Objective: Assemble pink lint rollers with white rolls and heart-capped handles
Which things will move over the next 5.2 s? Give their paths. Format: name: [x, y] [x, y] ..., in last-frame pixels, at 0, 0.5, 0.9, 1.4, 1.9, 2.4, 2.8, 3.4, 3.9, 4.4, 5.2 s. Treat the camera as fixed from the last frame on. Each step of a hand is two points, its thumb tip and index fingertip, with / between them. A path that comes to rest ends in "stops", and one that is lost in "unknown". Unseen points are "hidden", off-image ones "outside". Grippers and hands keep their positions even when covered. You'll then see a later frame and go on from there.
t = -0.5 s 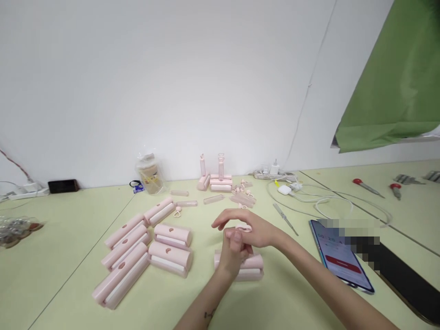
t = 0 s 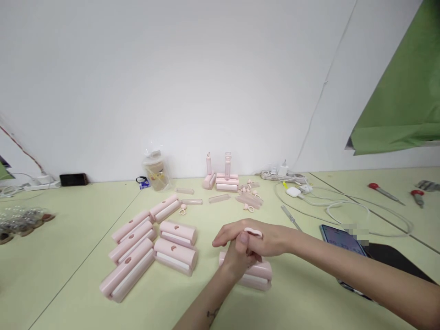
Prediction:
pink lint roller with heart-capped handle: [246, 270] [243, 274] [246, 281] [247, 277] [247, 271] [222, 201] [205, 191] stops
pink roller head with white roll: [178, 233] [178, 233] [178, 233] [178, 233] [178, 233] [178, 233] [178, 233] [182, 230] [247, 254] [252, 260] [250, 257]
translucent pink handle tube: hidden hidden hidden hidden hidden hidden hidden hidden [256, 220] [253, 236] [255, 237]
left hand: [244, 228]/[256, 248] [246, 226]/[248, 256] [237, 232]/[251, 255] [230, 221]/[250, 252] [238, 222]/[254, 237] [248, 273]/[251, 270] [247, 259]/[247, 261] [174, 237]/[187, 223] [249, 262]/[245, 242] [252, 270]/[250, 251] [254, 269]/[247, 253]
right hand: [237, 240]/[214, 249] [237, 243]/[225, 261] [238, 235]/[230, 224] [242, 240]/[236, 234] [256, 277]/[243, 243] [227, 210]/[225, 200] [208, 190]/[207, 185] [218, 205]/[216, 201] [256, 208]/[254, 205] [252, 236]/[254, 227] [248, 237]/[262, 237]

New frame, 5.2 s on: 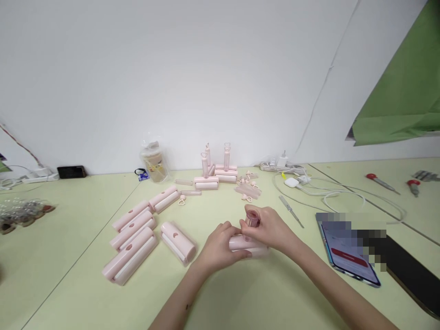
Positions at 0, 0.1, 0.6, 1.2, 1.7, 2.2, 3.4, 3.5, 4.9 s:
pink roller head with white roll: [247, 245] [248, 246] [246, 255] [248, 259] [249, 258] [248, 258] stops
translucent pink handle tube: [252, 225] [254, 228] [247, 236] [248, 238] [248, 236] [246, 236] [244, 242] stops
pink heart cap: [246, 197] [246, 197] [246, 197] [247, 199] hidden hidden [247, 219] stops
left hand: [251, 255]/[244, 241] [251, 255]/[244, 242] [247, 269]/[243, 243] [266, 230]/[254, 236] [264, 232]/[251, 237] [266, 232]/[250, 238] [228, 213]/[254, 236] [228, 213]/[258, 227] [239, 215]/[251, 236]
right hand: [245, 225]/[259, 226] [245, 225]/[259, 227] [255, 208]/[255, 212] [243, 200]/[242, 201] unknown

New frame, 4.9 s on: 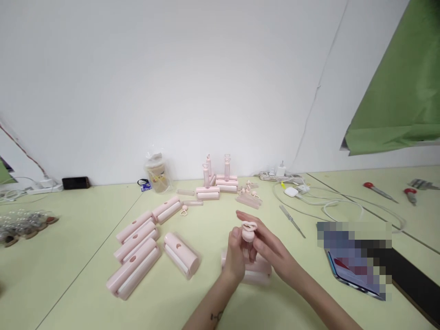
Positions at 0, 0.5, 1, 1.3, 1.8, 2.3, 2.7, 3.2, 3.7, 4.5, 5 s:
pink roller head with white roll: [247, 268] [238, 243] [216, 209] stops
pink roller head with white roll: [181, 255] [181, 255] [181, 255] [231, 272] [245, 259] [243, 259] [243, 259] [247, 261] stops
translucent pink handle tube: [248, 249] [236, 223] [216, 194] stops
translucent pink handle tube: hidden hidden hidden [248, 201] [261, 220] [252, 239] [246, 242] stops
pink heart cap: [249, 228] [235, 204] [215, 181] stops
pink heart cap: [184, 210] [184, 210] [184, 210] [184, 210] [184, 210] [184, 210] [184, 210] [185, 206] hidden hidden [249, 206]
left hand: [241, 224]/[253, 245] [213, 231]/[214, 228] [178, 269]/[191, 246] [235, 294]/[231, 258] [244, 267]/[240, 251] [243, 265]/[241, 252] [243, 263]/[241, 253] [196, 214]/[196, 208] [188, 218]/[189, 212] [202, 245]/[205, 245] [244, 214]/[246, 199]
right hand: [251, 240]/[240, 220] [242, 246]/[237, 236] [230, 203]/[230, 196] [250, 207]/[251, 203] [262, 216]/[261, 217] [256, 243]/[251, 240] [250, 246]/[244, 246] [271, 235]/[264, 206] [277, 225]/[272, 213] [270, 228]/[265, 230] [247, 214]/[246, 211]

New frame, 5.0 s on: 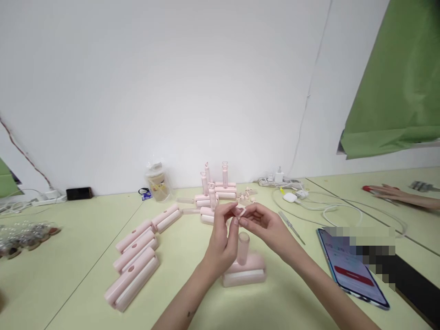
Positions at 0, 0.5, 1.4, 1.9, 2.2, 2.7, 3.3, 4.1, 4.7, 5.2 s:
pink heart cap: [239, 212] [245, 224] [239, 227] [239, 225] [240, 229] [241, 230] [242, 229] [244, 230] [245, 234] [245, 234]
left hand: [237, 220]/[238, 205] [253, 250]/[248, 229] [251, 247]/[252, 247] [249, 225]/[251, 238] [249, 232]/[250, 240] [249, 234]/[247, 244] [236, 229]/[248, 242] [244, 228]/[246, 242] [244, 231]/[246, 253] [241, 233]/[246, 253]
right hand: [240, 220]/[240, 217] [245, 231]/[242, 232] [244, 236]/[241, 236] [242, 232]/[238, 233] [241, 235]/[241, 239] [242, 239]/[245, 241] [237, 232]/[238, 235] [231, 237]/[222, 245] [234, 244]/[231, 260] [231, 236]/[227, 234]

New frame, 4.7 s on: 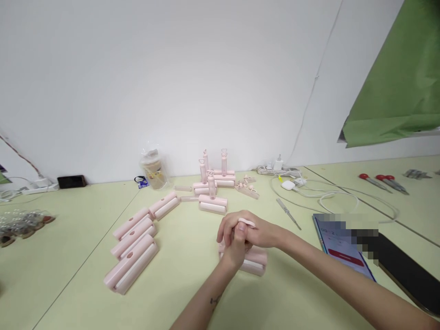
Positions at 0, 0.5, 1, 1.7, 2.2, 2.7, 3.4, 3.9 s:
pink roller head with white roll: [244, 257] [242, 257] [253, 272] [256, 280] [252, 276] [252, 280] [253, 280] [249, 273]
translucent pink handle tube: [245, 239] [245, 238] [254, 240] [255, 253] [253, 253] [253, 257] [253, 256] [253, 252]
pink heart cap: [247, 223] [248, 222] [263, 214] [256, 228] [256, 231] [256, 239] [254, 235] [256, 231]
left hand: [245, 219]/[245, 240] [242, 221]/[245, 240] [261, 234]/[261, 223] [255, 230]/[256, 253] [262, 234]/[257, 250] [261, 242]/[256, 251] [237, 224]/[258, 260] [220, 213]/[221, 209]
right hand: [234, 232]/[231, 248] [231, 224]/[226, 222] [251, 216]/[244, 215] [239, 237]/[232, 248] [240, 240]/[239, 251] [241, 246]/[242, 254] [250, 245]/[244, 236] [262, 290]/[249, 261]

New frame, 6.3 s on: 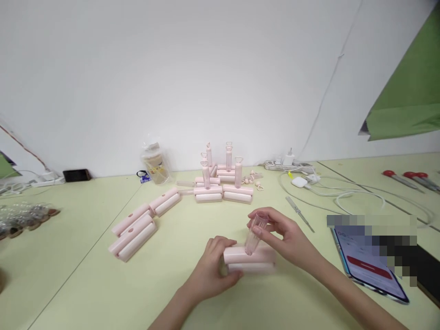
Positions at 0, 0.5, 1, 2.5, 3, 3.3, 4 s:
pink roller head with white roll: [250, 259] [249, 260] [257, 272] [249, 271] [255, 284] [255, 281] [251, 277]
translucent pink handle tube: [255, 235] [256, 238] [257, 243] [251, 252] [254, 260] stops
pink heart cap: [259, 187] [259, 187] [259, 187] [267, 198] [266, 222] [258, 231] [257, 231]
left hand: [237, 275]/[237, 247] [237, 276]/[238, 250] [245, 290]/[243, 258] [235, 295]/[231, 261] [240, 230]/[267, 230] [228, 220]/[271, 236] [257, 232]/[265, 250]
right hand: [255, 227]/[251, 220] [260, 242]/[251, 224] [250, 241]/[257, 239] [261, 196]/[262, 195] [256, 223]/[251, 226] [250, 234]/[244, 239] [252, 237]/[243, 240]

